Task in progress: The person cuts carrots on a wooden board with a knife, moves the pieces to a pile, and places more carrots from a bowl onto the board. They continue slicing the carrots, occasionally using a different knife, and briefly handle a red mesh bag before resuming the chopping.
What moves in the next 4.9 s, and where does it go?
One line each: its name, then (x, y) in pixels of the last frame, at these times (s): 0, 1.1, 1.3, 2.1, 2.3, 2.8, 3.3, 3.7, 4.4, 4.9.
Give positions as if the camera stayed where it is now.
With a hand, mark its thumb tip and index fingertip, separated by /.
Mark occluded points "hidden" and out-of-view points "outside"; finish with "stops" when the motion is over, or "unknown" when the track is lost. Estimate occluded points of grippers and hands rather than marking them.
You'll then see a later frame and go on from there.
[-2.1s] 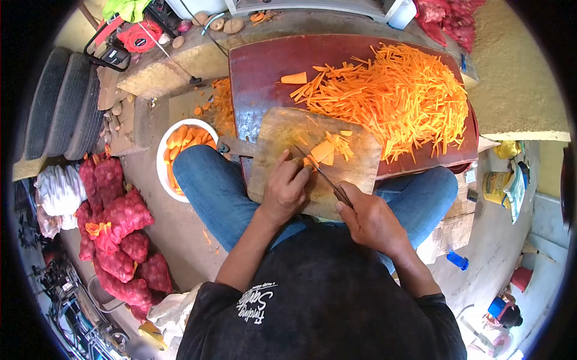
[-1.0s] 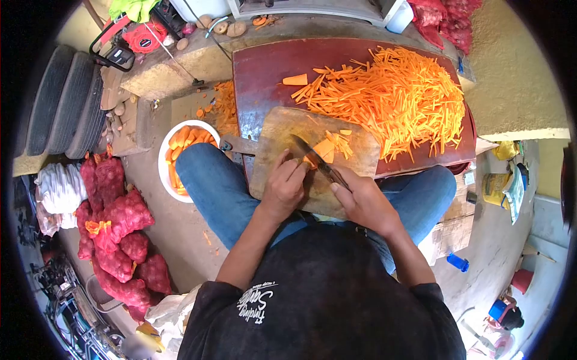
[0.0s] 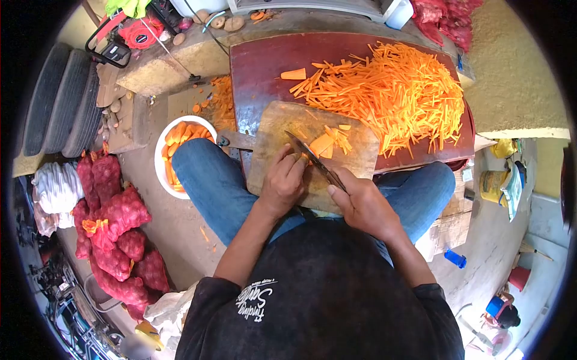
knife with patterned blade and wooden handle: (319, 165) (322, 169) (323, 168) (332, 164) (347, 169) (351, 189) (341, 193) (349, 201) (335, 181) (337, 181)
right hand: (331, 190)/(331, 170) (331, 191)/(331, 172) (335, 194)/(334, 175) (343, 191)/(344, 181) (358, 197)/(359, 189) (362, 213)/(362, 207) (351, 217)/(355, 208) (358, 218)/(359, 209) (347, 208)/(348, 198) (350, 206)/(352, 200)

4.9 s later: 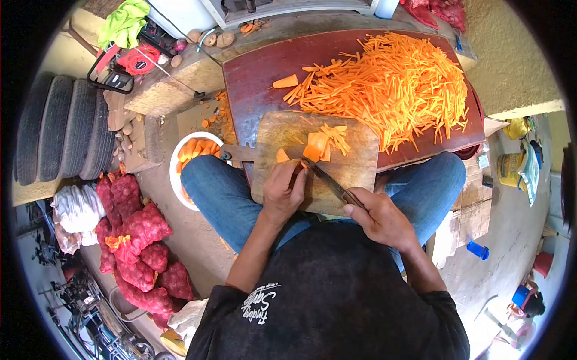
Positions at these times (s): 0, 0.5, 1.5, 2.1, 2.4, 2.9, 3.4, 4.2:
knife with patterned blade and wooden handle: (332, 184) (329, 185) (369, 180) (325, 131) (354, 148) (357, 141) (343, 143) (318, 111)
small carrot chunk cut into flat slices: (303, 165) (292, 162) (316, 157) (309, 155) (302, 150) (327, 157) (310, 152) (310, 152)
bunch of flat carrot slices: (316, 146) (316, 146) (316, 146) (297, 122) (298, 119) (298, 119) (298, 119) (274, 95)
left hand: (304, 171)/(300, 162) (303, 172)/(299, 164) (299, 171)/(289, 154) (302, 167)/(291, 145) (306, 168)/(295, 147) (308, 171)/(301, 151) (303, 168)/(288, 139) (272, 104)/(263, 89)
right hand: (347, 209)/(349, 202) (341, 207)/(343, 198) (388, 197)/(389, 187) (351, 137)/(350, 127) (376, 155)/(373, 147) (380, 152)/(382, 149) (356, 151)/(362, 153) (328, 122)/(334, 121)

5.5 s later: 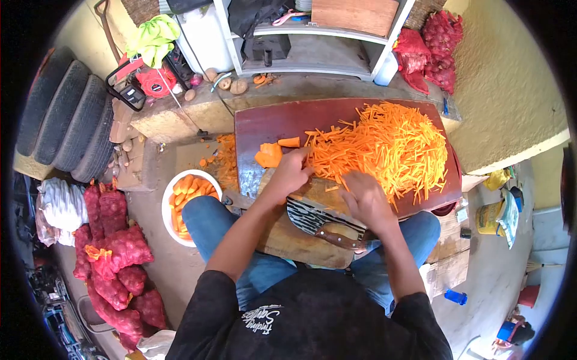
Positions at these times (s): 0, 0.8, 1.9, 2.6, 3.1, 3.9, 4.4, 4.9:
left hand: (311, 166)/(311, 148) (305, 169)/(307, 163) (305, 176)/(308, 169) (319, 182)/(314, 178) stops
right hand: (342, 196)/(345, 182) (328, 169)/(318, 153) (347, 142)/(345, 130) (384, 183)/(371, 168) (403, 166)/(392, 149) (383, 215)/(384, 198) (373, 182)/(370, 178) (393, 214)/(391, 211)

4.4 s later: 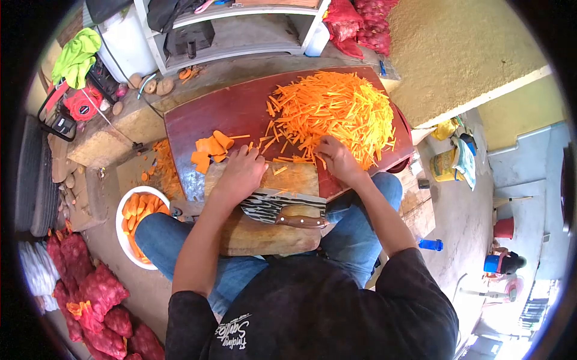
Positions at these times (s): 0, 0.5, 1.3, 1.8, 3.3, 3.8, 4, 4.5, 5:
knife with patterned blade and wooden handle: (283, 211) (283, 211) (283, 211) (283, 211) (295, 157) (268, 202) (268, 207) (266, 202) (260, 202)
left hand: (265, 167)/(258, 164) (265, 167)/(257, 165) (265, 167)/(259, 165) (248, 162)/(256, 150) (246, 211)/(247, 202) (244, 201)/(243, 196) (246, 204)/(245, 199) (243, 205)/(246, 194) (240, 204)/(243, 196)
right hand: (322, 154)/(318, 150) (350, 182)/(347, 179) (353, 161)/(353, 159) (342, 162)/(342, 163) (310, 175)/(306, 151) (288, 221)/(280, 198) (289, 229)/(282, 205) (283, 220)/(276, 198) (275, 218)/(267, 197)

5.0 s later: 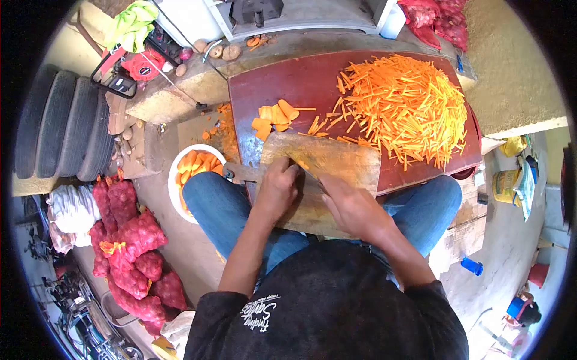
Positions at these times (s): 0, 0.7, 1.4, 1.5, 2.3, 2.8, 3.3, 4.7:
knife with patterned blade and wooden handle: (316, 179) (313, 183) (332, 162) (350, 143) (328, 190) stops
left hand: (295, 177)/(299, 170) (292, 180)/(291, 174) (282, 174)/(278, 176) (284, 174)/(280, 176) (317, 131)/(317, 121) (345, 125)/(345, 106) (350, 129)/(350, 108) (292, 155)/(287, 144)
right hand: (326, 199)/(322, 176) (325, 206)/(321, 182) (348, 179)/(347, 160) (362, 163)/(363, 144) (361, 183)/(359, 179) (384, 164)/(379, 163) (380, 140)/(369, 131) (339, 150)/(342, 145)

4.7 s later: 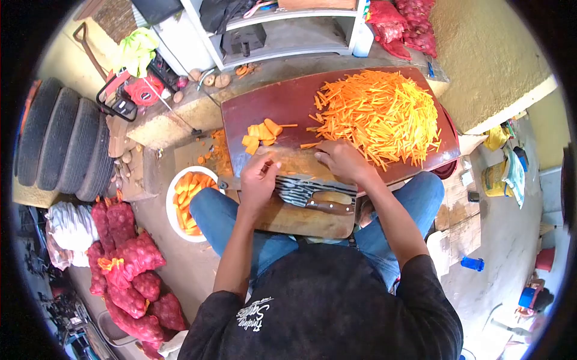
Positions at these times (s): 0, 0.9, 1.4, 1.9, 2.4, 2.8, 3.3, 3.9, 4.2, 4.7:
knife with patterned blade and wooden handle: (312, 195) (312, 195) (312, 195) (312, 195) (312, 195) (312, 195) (315, 192) (308, 199) (305, 200) (292, 196)
wooden cutting board with handle: (303, 193) (298, 195) (299, 194) (315, 188) (310, 193) (296, 192) (302, 188) stops
thick peeled carrot: hidden hidden hidden hidden hidden (184, 214) (272, 185) (290, 188) (291, 187) (287, 184)
left hand: (277, 163)/(272, 154) (240, 190)/(233, 184) (212, 195)/(203, 188) (203, 224)/(195, 214) (202, 224)/(198, 217) (189, 219)/(181, 216) (271, 199)/(260, 178) (292, 203)/(282, 189) (289, 203)/(282, 194) (282, 200)/(277, 193)
right hand: (317, 156)/(320, 152) (317, 150)/(317, 143) (317, 150)/(317, 143) (320, 147)/(321, 142) (318, 149)/(320, 143) (326, 172)/(321, 153) (331, 214)/(323, 197) (321, 219)/(318, 200) (317, 221)/(316, 201) (303, 217)/(302, 201)

